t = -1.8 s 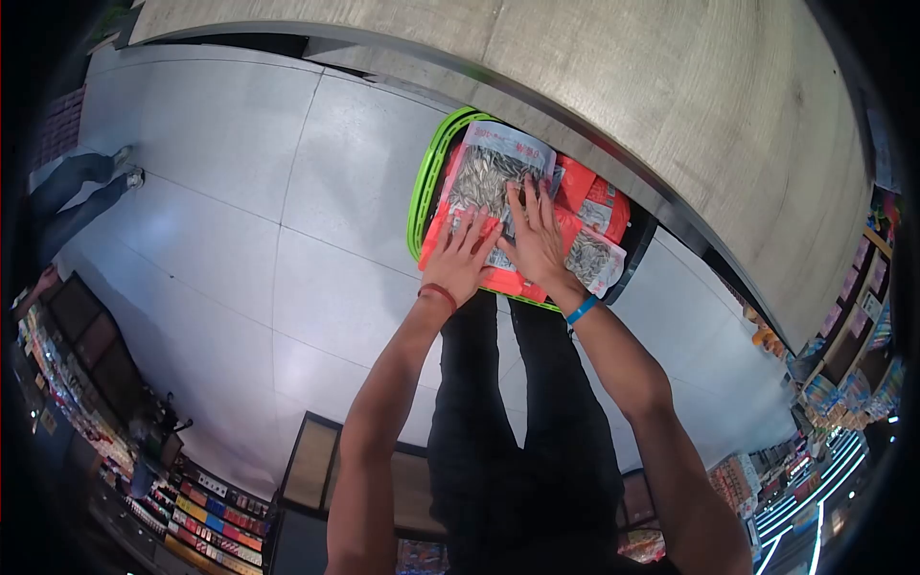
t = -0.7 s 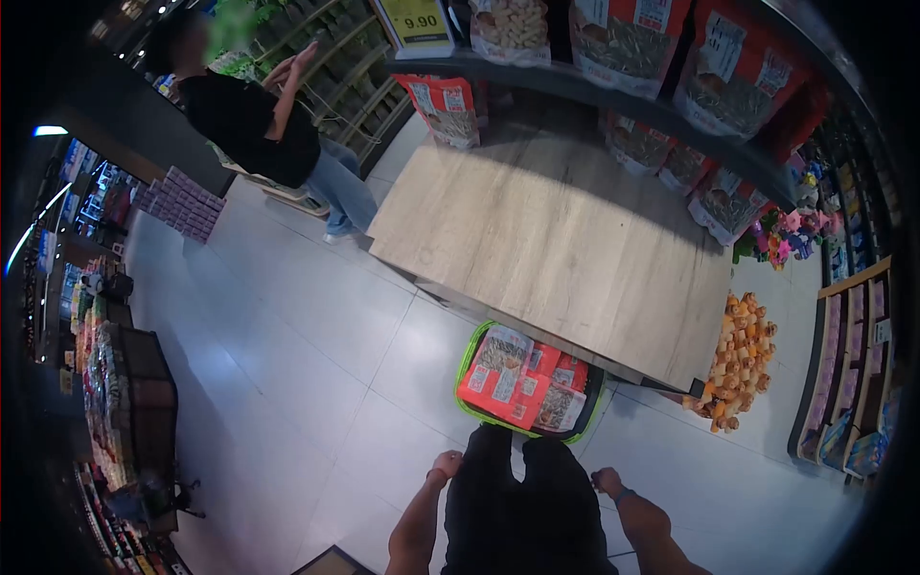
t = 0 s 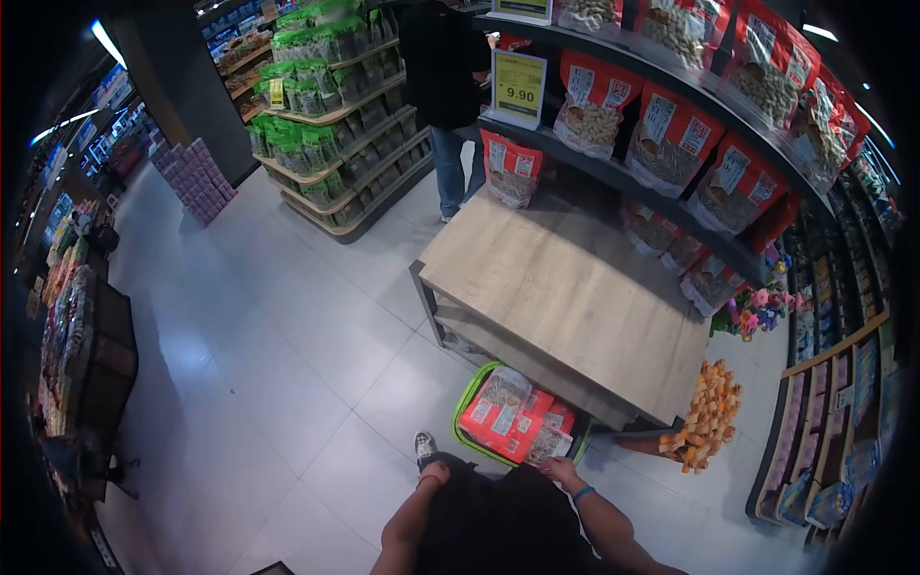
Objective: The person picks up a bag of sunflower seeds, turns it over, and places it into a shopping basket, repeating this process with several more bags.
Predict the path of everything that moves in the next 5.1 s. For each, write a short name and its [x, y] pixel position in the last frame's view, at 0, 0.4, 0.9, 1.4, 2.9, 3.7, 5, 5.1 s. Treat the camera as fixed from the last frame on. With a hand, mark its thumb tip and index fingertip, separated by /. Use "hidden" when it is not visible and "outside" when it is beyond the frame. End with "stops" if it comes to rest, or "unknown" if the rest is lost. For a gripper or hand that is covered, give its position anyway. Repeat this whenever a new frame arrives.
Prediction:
red sunflower seed bag: [510, 170] [510, 170] [510, 170] [510, 170] [497, 179] [457, 249] [459, 264] [461, 263]
left hand: [445, 465]/[444, 465] [384, 447]/[386, 448] [348, 457]/[353, 460] [341, 444]/[345, 447] [359, 268]/[364, 273] [414, 227]/[426, 234] [397, 250]/[424, 254] [398, 250]/[424, 254]
right hand: [545, 460]/[541, 463] [488, 462]/[485, 463] [436, 430]/[435, 433] [423, 395]/[422, 401] [503, 162]/[504, 167] [483, 236]/[489, 238] [469, 259]/[468, 260] [471, 261]/[468, 259]

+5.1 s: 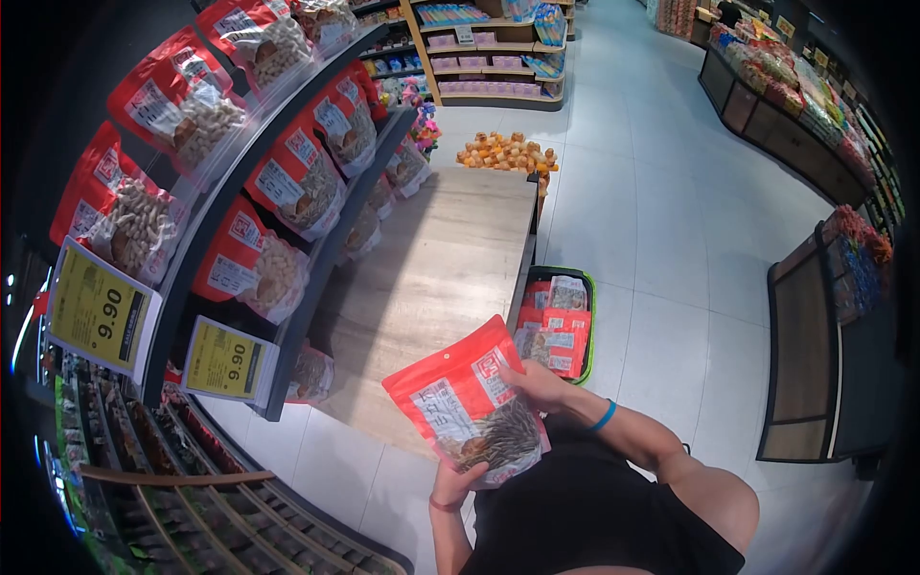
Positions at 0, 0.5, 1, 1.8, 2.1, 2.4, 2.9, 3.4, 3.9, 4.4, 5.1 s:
red sunflower seed bag: [467, 402] [465, 405] [468, 387] [448, 364] [451, 369] [452, 371] [456, 363] [463, 353] [441, 357] [439, 365] [425, 414]
left hand: [488, 467]/[479, 440] [486, 466]/[474, 440] [496, 468]/[484, 430] [487, 450]/[472, 415] [487, 448]/[477, 421] [485, 452]/[475, 423] [487, 449]/[480, 424] [502, 448]/[491, 421] [486, 445]/[479, 428] [477, 449]/[473, 436] [464, 485]/[456, 468]
right hand: [501, 369]/[486, 381] [498, 370]/[483, 380] [503, 346]/[486, 358] [500, 379]/[485, 372] [499, 376]/[487, 373] [502, 400]/[488, 382] [505, 400]/[494, 373] [512, 401]/[504, 365] [509, 437]/[492, 385] [507, 447]/[487, 394] [495, 469]/[473, 430]

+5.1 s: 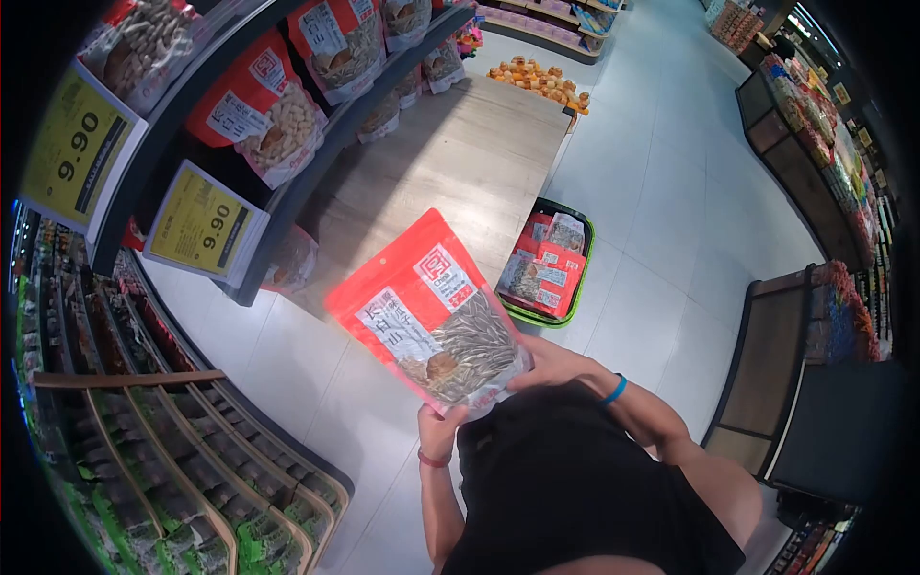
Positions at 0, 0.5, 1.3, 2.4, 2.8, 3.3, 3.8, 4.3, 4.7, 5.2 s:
red sunflower seed bag: [431, 316] [470, 382] [559, 350] [582, 281] [583, 264] [555, 248] [567, 245] [563, 246] [563, 246] hidden
left hand: [465, 406]/[458, 384] [404, 420]/[399, 402] [553, 411]/[540, 402] [536, 317]/[527, 313] [521, 258]/[510, 233] [521, 262]/[517, 233] [521, 262]/[517, 236] [526, 258]/[520, 233] [545, 294]/[534, 280] [550, 488]/[551, 488]
right hand: [511, 390]/[489, 342] [549, 379]/[526, 337] [605, 244]/[555, 281] [595, 238]/[579, 250] [601, 237]/[591, 243] [559, 230]/[561, 237] [557, 256]/[552, 233] [575, 262]/[578, 266] [599, 331]/[602, 333] [520, 344]/[526, 347]

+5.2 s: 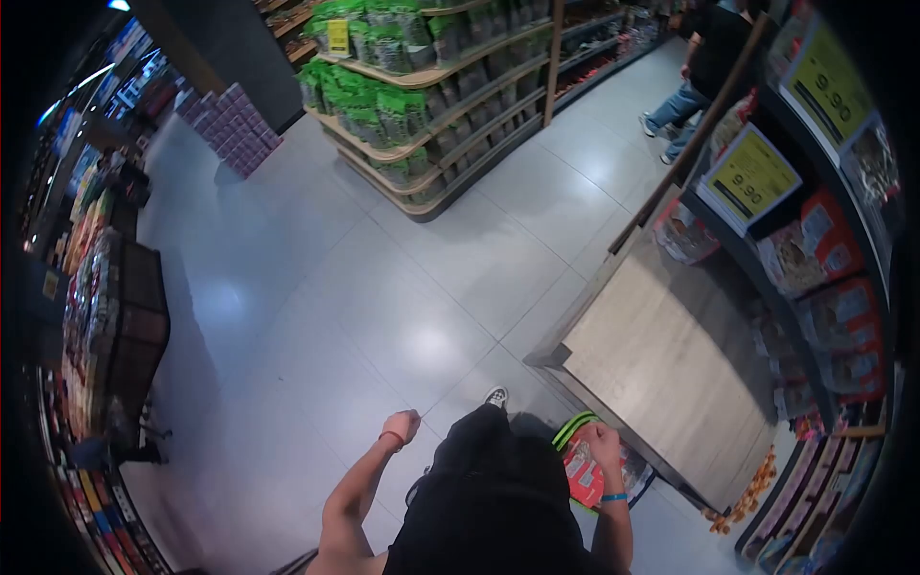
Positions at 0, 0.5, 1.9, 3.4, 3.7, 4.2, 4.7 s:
red sunflower seed bag: [686, 233] [686, 233] [677, 235] [634, 322] [625, 332] [621, 329] [630, 335]
left hand: [418, 420]/[415, 421] [436, 451]/[432, 451] [485, 464]/[483, 467] [564, 318]/[561, 315] [609, 342]/[607, 337] [607, 349]/[605, 335] [609, 364]/[607, 347]
right hand: [587, 427]/[581, 432] [664, 313]/[658, 315] [690, 245]/[701, 243] [648, 341]/[642, 338] [636, 358]/[633, 351] [630, 354]/[632, 333] [646, 340]/[642, 328]

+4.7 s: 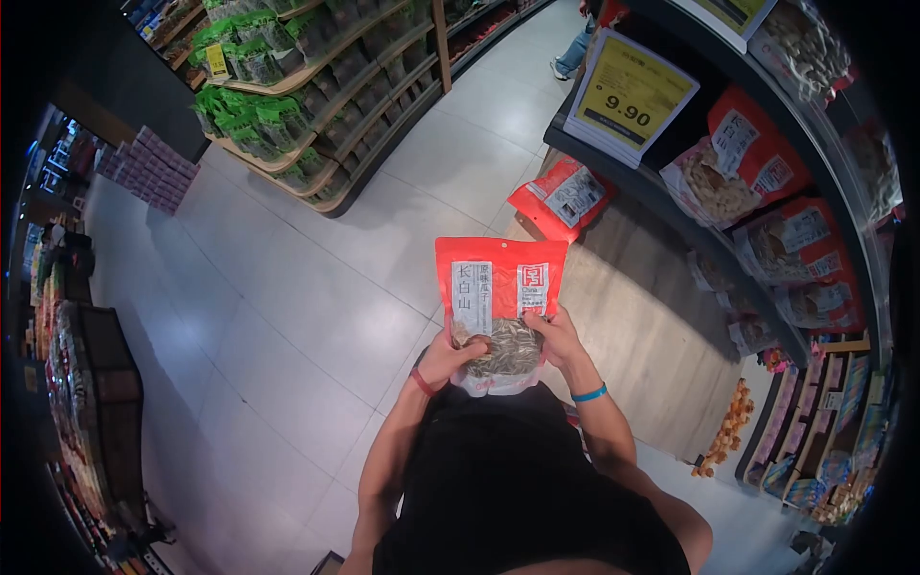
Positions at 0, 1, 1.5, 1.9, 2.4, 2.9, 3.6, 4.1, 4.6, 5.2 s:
red sunflower seed bag: [499, 313] [500, 255] [501, 265] [488, 260] [463, 268] [452, 265] [448, 267] [453, 271] [471, 309] [501, 414]
left hand: [484, 348]/[484, 327] [477, 315]/[484, 274] [469, 321]/[482, 280] [442, 308]/[454, 287] [415, 318]/[426, 296] [404, 319]/[417, 299] [397, 308]/[409, 290] [415, 296]/[424, 282] [446, 325]/[447, 331] [498, 426]/[509, 410]
right hand: [525, 314]/[522, 299] [498, 334]/[506, 314] [493, 327]/[501, 311] [472, 319]/[485, 302] [449, 319]/[458, 309] [438, 323]/[447, 311] [434, 325]/[446, 313] [457, 322]/[460, 310] [460, 397]/[481, 378] [519, 487]/[531, 467]

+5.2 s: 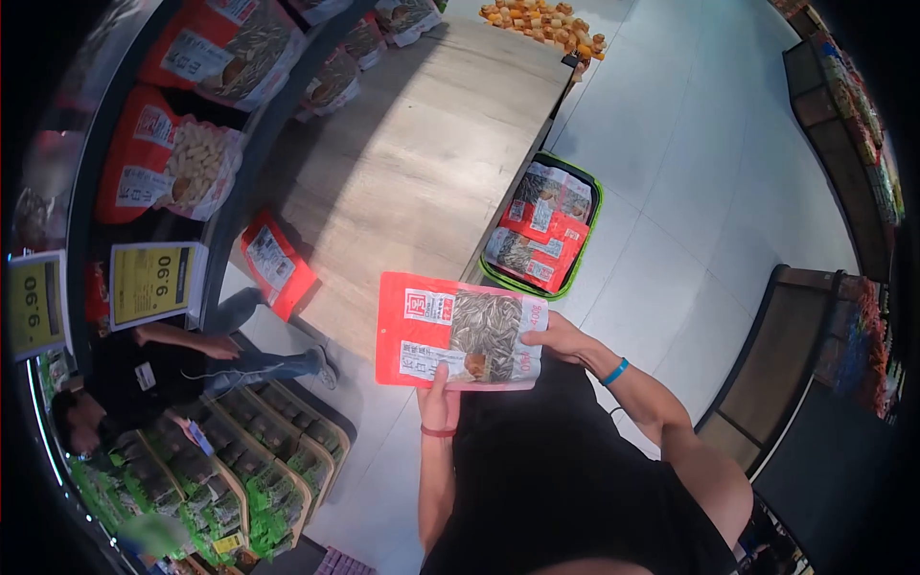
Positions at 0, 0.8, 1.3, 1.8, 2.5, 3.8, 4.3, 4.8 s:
red sunflower seed bag: [463, 333] [565, 218] [557, 210] [554, 222] [553, 221] [559, 227] stops
left hand: [442, 368]/[434, 348] [482, 271]/[474, 236] [480, 264]/[480, 230] [478, 268]/[477, 233] [477, 263]/[476, 232] [487, 267]/[490, 235] [487, 248]/[489, 218] [476, 244]/[477, 213]
right hand: [522, 340]/[509, 316] [588, 221]/[587, 219] [564, 218]/[575, 195] [550, 231]/[552, 211] [551, 233]/[553, 211] [586, 251]/[590, 249] stops

